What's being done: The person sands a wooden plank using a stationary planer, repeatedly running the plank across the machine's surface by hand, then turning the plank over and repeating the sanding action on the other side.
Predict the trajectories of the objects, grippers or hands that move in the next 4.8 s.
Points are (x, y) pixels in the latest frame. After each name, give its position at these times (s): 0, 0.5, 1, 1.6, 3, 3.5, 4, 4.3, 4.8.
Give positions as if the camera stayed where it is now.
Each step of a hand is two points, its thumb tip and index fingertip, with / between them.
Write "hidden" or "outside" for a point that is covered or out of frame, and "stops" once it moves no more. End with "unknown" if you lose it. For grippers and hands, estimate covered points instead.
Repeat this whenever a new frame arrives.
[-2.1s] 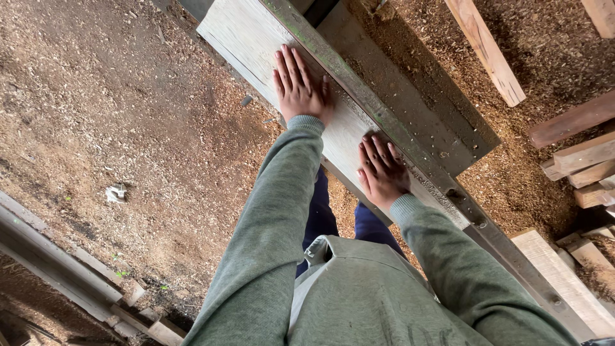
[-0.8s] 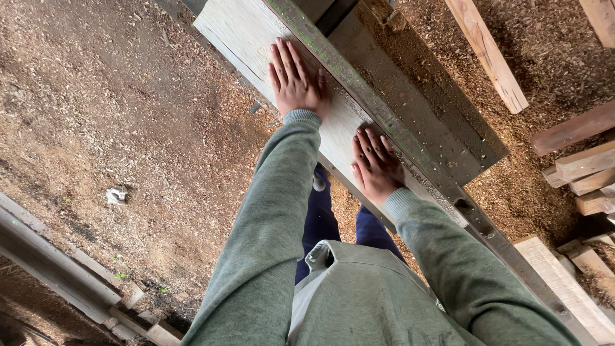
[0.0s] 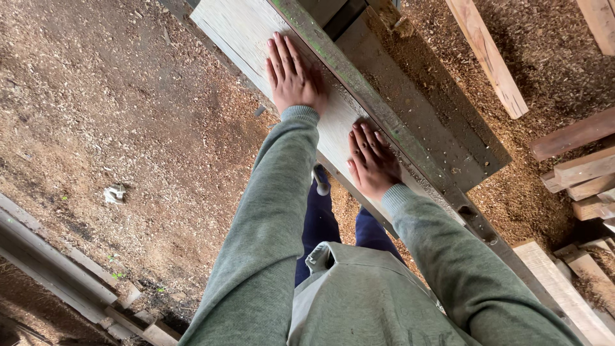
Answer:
wide pale wooden plank: (334, 110) (332, 108) (331, 108) (330, 107) (327, 103) (324, 97) (320, 94) (318, 91) (316, 87)
left hand: (311, 59)/(283, 34) (303, 56)/(281, 29) (307, 54)/(280, 30) (308, 51)/(279, 27) (301, 43)/(271, 16) (300, 39)/(270, 11) (300, 36)/(267, 5) (297, 29)/outside (293, 24)/outside

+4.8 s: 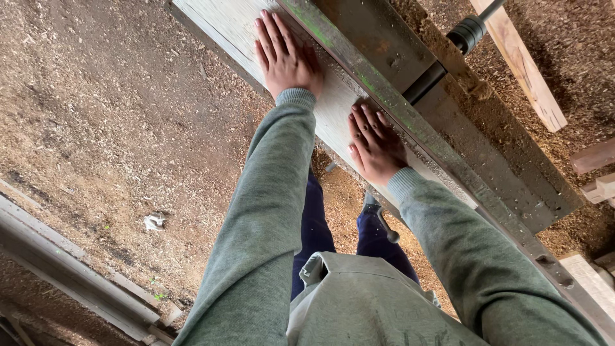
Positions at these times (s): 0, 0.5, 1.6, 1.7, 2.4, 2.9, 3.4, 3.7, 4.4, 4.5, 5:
wide pale wooden plank: (330, 96) (328, 93) (327, 91) (327, 90) (330, 91) (331, 92) (331, 91) (328, 88) (323, 82) (322, 83) (318, 71)
left hand: (305, 37)/(272, 12) (302, 32)/(270, 6) (299, 28)/(266, 2) (299, 29)/(267, 2) (301, 25)/outside (300, 27)/outside (294, 22)/outside (296, 20)/outside (285, 14)/outside (290, 18)/outside (276, 17)/outside
right hand: (349, 145)/(352, 115) (348, 141)/(350, 112) (344, 133)/(345, 103) (343, 132)/(345, 102) (350, 154)/(351, 125) (347, 149)/(346, 119) (344, 145)/(343, 114) (342, 143)/(340, 111) (338, 139)/(336, 106) (338, 138)/(335, 105) (332, 131)/(331, 97)

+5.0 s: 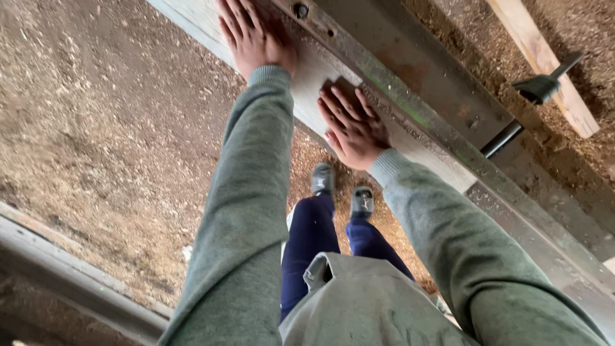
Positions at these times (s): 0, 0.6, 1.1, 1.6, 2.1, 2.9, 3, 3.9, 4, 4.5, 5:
wide pale wooden plank: (309, 81) (308, 94) (255, 65) (283, 72) (282, 77) (300, 159) (303, 166) (410, 267) (431, 278) outside outside
left hand: (270, 36)/(252, 7) (279, 35)/(227, 0) (181, 12)/outside (249, 82)/(246, 86) (234, 64)/(223, 70) (321, 182)/(324, 182) (323, 188)/(325, 188) (406, 288)/(414, 277) (424, 301)/(431, 293) outside outside
right hand: (325, 135)/(322, 102) (324, 151)/(320, 117) (282, 130)/(275, 92) (308, 147)/(310, 111) (340, 129)/(337, 113) (394, 192)/(403, 154) (400, 197)/(424, 158) outside/(527, 320) outside outside outside

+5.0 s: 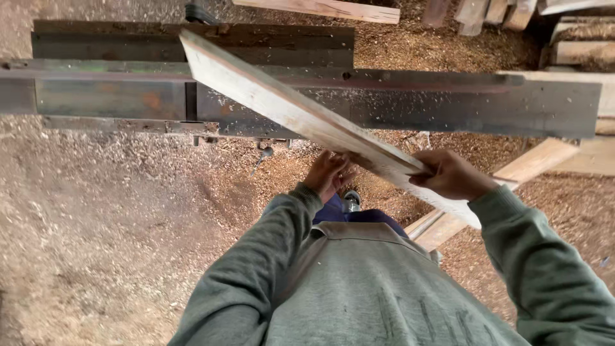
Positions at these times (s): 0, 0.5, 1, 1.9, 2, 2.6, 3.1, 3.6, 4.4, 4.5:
wide pale wooden plank: (332, 136) (400, 138) (376, 116) (315, 110) (304, 111) (303, 108) (300, 106) (292, 105) (275, 105) (275, 106)
left hand: (348, 157)/(348, 149) (401, 141)/(391, 144) (363, 138)/(369, 140) (298, 105)/(270, 106) (290, 104)/(263, 104) (284, 97)/(255, 103) (276, 95)/(249, 98) (269, 94)/(243, 98) (256, 91)/(230, 96) (255, 92)/(229, 97)
right hand: (412, 182)/(407, 172) (451, 154)/(434, 140) (430, 142)/(417, 126) (382, 136)/(366, 120) (372, 136)/(356, 120) (359, 130)/(343, 117) (353, 126)/(337, 113) (343, 124)/(327, 110) (322, 120)/(306, 106) (325, 123)/(310, 108)

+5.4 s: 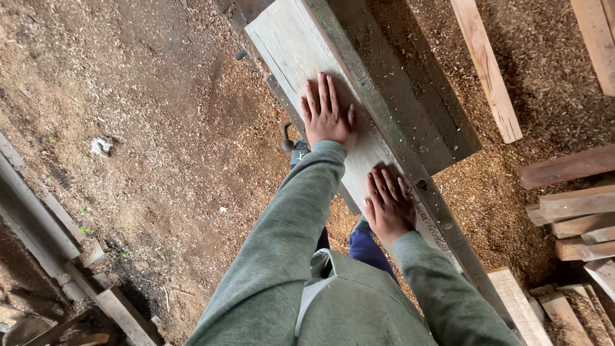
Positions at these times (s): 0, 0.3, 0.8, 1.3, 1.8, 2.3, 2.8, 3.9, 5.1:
wide pale wooden plank: (352, 140) (352, 138) (351, 135) (346, 121) (344, 113) (343, 104) (344, 100) (349, 100) (328, 75)
left hand: (352, 105)/(329, 77) (352, 105)/(328, 75) (348, 97)/(325, 67) (343, 85)/(319, 55) (343, 77)/(320, 47) (337, 58)/(312, 28) (337, 56)/(312, 26) (346, 54)/(318, 22) (321, 18)/outside
right hand: (367, 201)/(371, 175) (366, 198)/(370, 173) (365, 194)/(369, 168) (360, 183)/(363, 156) (359, 176)/(363, 151) (354, 164)/(357, 138) (354, 164)/(358, 137) (360, 162)/(366, 137) (337, 140)/(344, 113)

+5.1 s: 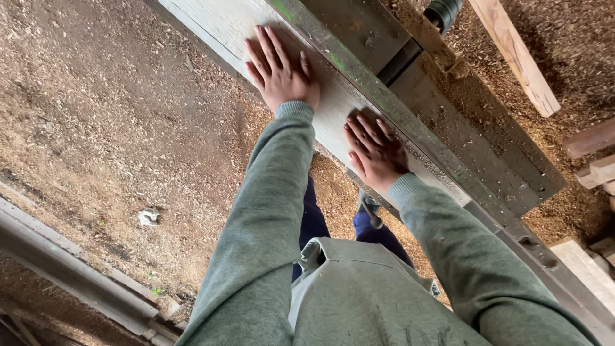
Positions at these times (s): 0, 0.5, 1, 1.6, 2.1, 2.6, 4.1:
wide pale wooden plank: (324, 96) (321, 92) (320, 88) (320, 86) (315, 84) (319, 78) (317, 79)
right hand: (349, 155)/(349, 127) (345, 150)/(345, 122) (344, 146)/(343, 118) (343, 138)/(342, 110) (339, 136)/(339, 107) stops

